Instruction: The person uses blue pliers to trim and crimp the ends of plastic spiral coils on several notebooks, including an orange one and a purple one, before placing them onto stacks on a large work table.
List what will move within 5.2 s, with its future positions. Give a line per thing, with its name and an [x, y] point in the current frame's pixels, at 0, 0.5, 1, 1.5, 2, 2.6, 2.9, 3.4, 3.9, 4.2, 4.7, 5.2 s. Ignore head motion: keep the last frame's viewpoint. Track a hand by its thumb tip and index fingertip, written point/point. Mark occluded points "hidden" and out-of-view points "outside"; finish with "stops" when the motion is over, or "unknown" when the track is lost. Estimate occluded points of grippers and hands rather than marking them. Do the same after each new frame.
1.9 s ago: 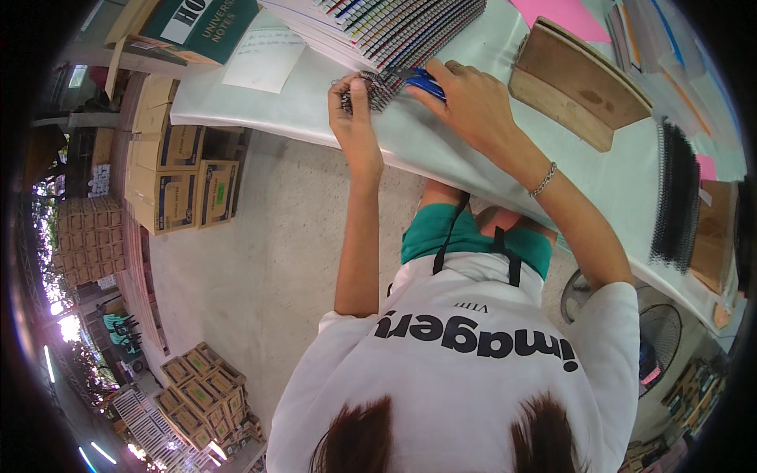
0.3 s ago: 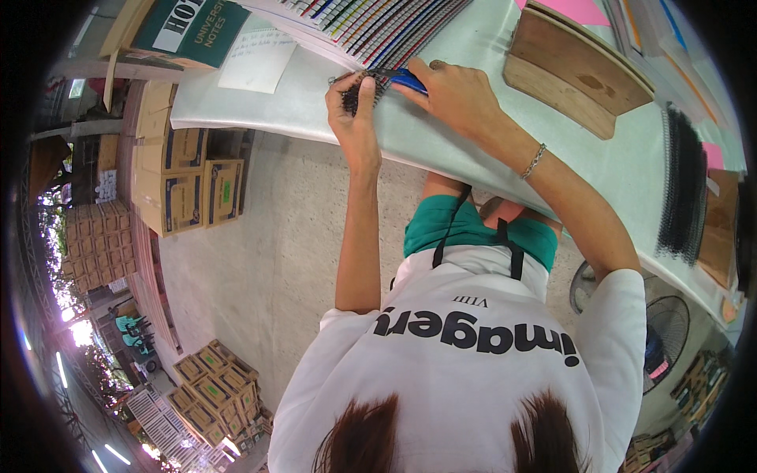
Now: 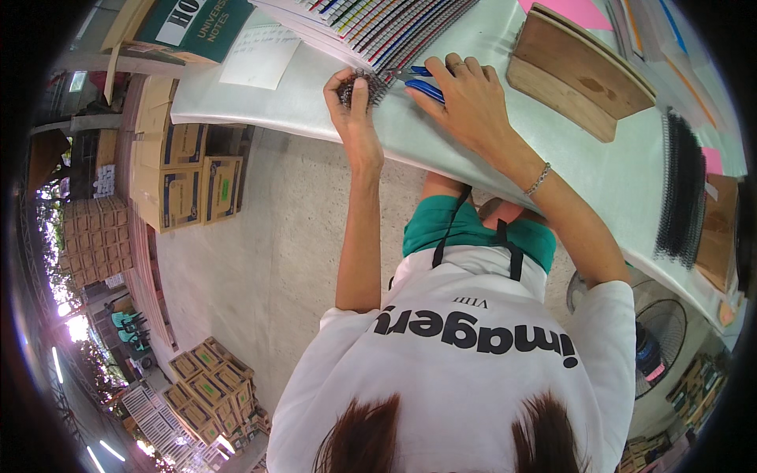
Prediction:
left hand: [361, 80]/[352, 71] [376, 83]/[367, 74] [376, 83]/[368, 74] [372, 82]/[365, 74] [373, 82]/[366, 74] [376, 85]/[357, 73] [385, 89]/[367, 76] [385, 84]/[372, 79] [383, 84]/[372, 78] [375, 84]/[367, 78] [388, 89]/[375, 80] [384, 88]/[375, 82]

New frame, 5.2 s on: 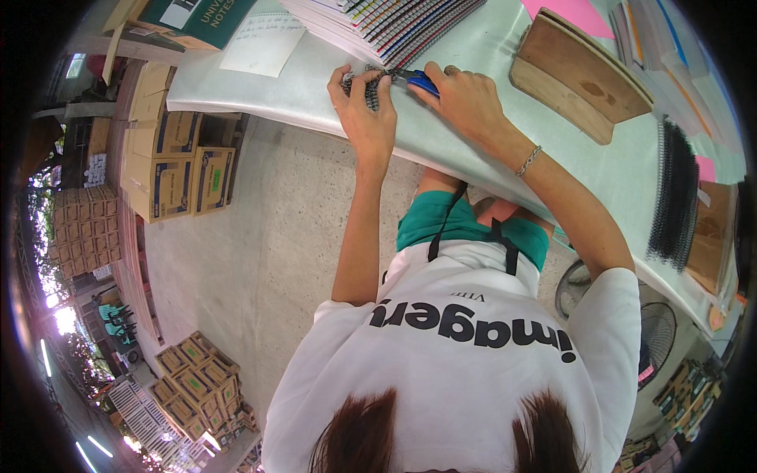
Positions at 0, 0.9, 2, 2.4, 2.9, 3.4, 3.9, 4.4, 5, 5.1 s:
blue-handled pliers: [416, 79] [423, 82] [427, 82] [421, 83] [417, 83] [416, 84] [416, 80] [414, 80] [576, 129] [590, 144]
bunch of black spiral coil offcuts: [370, 90] [371, 89] [373, 88] [378, 87] [380, 85] [382, 85] [380, 84] [379, 85] [459, 95] [458, 88]
left hand: [387, 81]/[378, 75] [394, 87]/[383, 77] [387, 87]/[372, 72] [402, 87]/[375, 71] [401, 86]/[378, 71] [399, 88]/[377, 72] [397, 87]/[376, 71] [397, 89]/[376, 74] [474, 104]/[466, 87] [476, 98]/[467, 82]
right hand: [413, 89]/[433, 76] [419, 94]/[434, 74] [426, 95]/[440, 73] [418, 92]/[436, 76] [415, 93]/[438, 82] [413, 92]/[434, 81] [418, 89]/[434, 73] [415, 91]/[434, 74] [566, 122]/[571, 125] [580, 137]/[588, 137]

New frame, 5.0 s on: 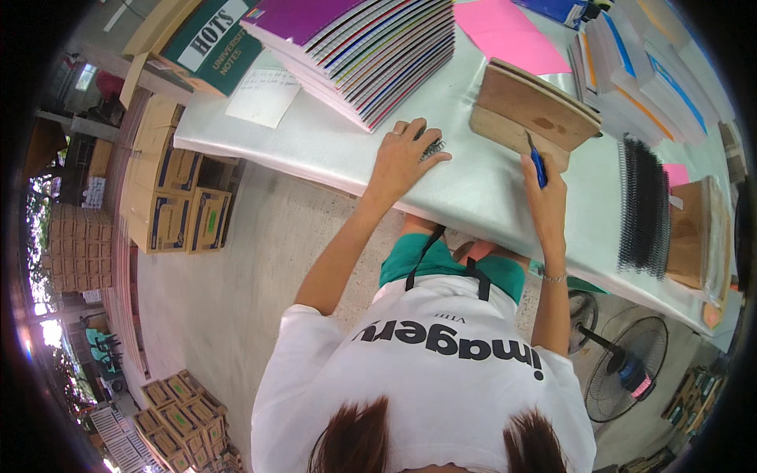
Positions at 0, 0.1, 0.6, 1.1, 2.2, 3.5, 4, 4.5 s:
blue-handled pliers: [537, 163] [552, 176] [563, 189] [561, 193] [561, 193] [562, 165] [364, 85] [358, 84]
bunch of black spiral coil offcuts: [429, 144] [429, 138] [401, 113] [531, 172] hidden hidden hidden hidden
left hand: [442, 151]/[435, 136] [444, 146]/[436, 132] [425, 103]/[425, 107] [548, 177]/[547, 157] [492, 171]/[501, 166] [263, 72]/[267, 49] [294, 44]/[320, 25] [295, 46]/[322, 26]
right hand: [522, 157]/[530, 160] [538, 169]/[548, 168] [544, 172]/[551, 160] [555, 159]/[531, 137] [733, 257]/[729, 252] [550, 189]/[558, 164] [360, 123]/[378, 60] [357, 116]/[372, 62]

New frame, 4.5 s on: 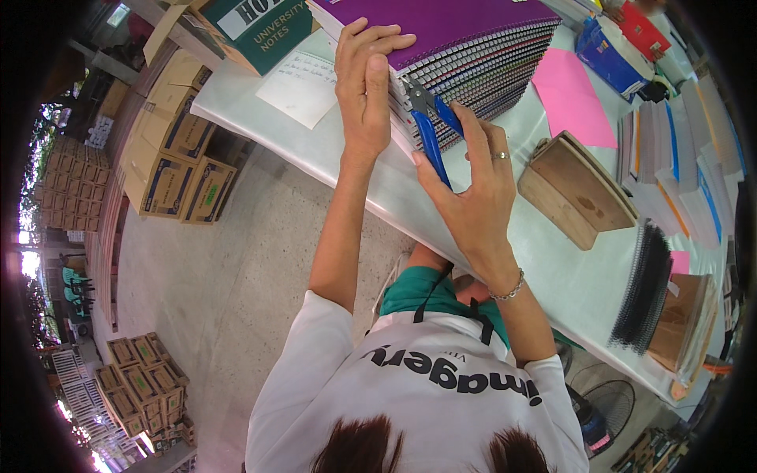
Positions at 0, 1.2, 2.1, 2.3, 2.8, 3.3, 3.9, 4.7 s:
blue-handled pliers: [431, 121] [440, 131] [440, 141] [432, 137] [442, 141] [438, 142] [430, 151] [434, 155]
left hand: [378, 57]/[409, 41] [373, 60]/[406, 41] [366, 56]/[396, 41] [366, 56]/[394, 41] [366, 56]/[392, 40] [365, 54]/[391, 37] [360, 56]/[386, 37] [358, 54]/[381, 30]
right hand: [422, 158]/[459, 107] [431, 167]/[446, 130] [429, 173]/[463, 122] [424, 170]/[457, 122] [432, 172]/[464, 126] [430, 174]/[444, 136] [432, 171]/[429, 146] [424, 180]/[453, 143]

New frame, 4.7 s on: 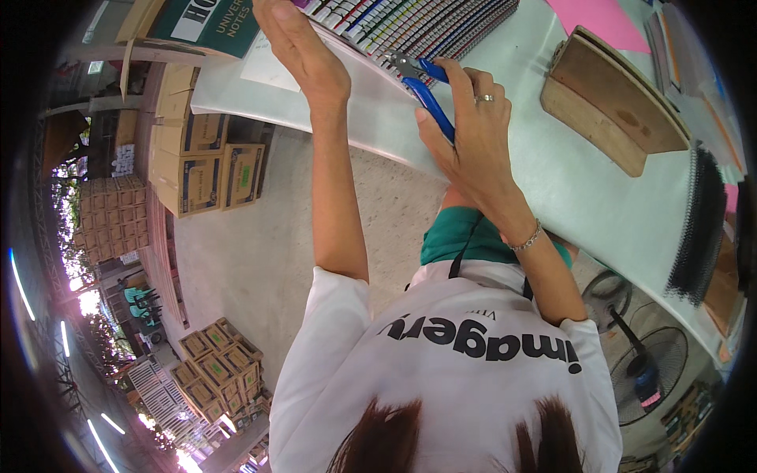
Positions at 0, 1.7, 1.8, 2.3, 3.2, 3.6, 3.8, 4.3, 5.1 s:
blue-handled pliers: [425, 84] [421, 92] [419, 102] [427, 96] [431, 97] [426, 96] [440, 98] [428, 111] [440, 105]
right hand: [417, 115]/[441, 65] [419, 118]/[428, 83] [429, 111]/[418, 100] [422, 123]/[440, 77] [427, 123]/[445, 79] [429, 123]/[437, 94] [434, 125]/[456, 83] [428, 132]/[425, 121] [436, 129]/[451, 90]

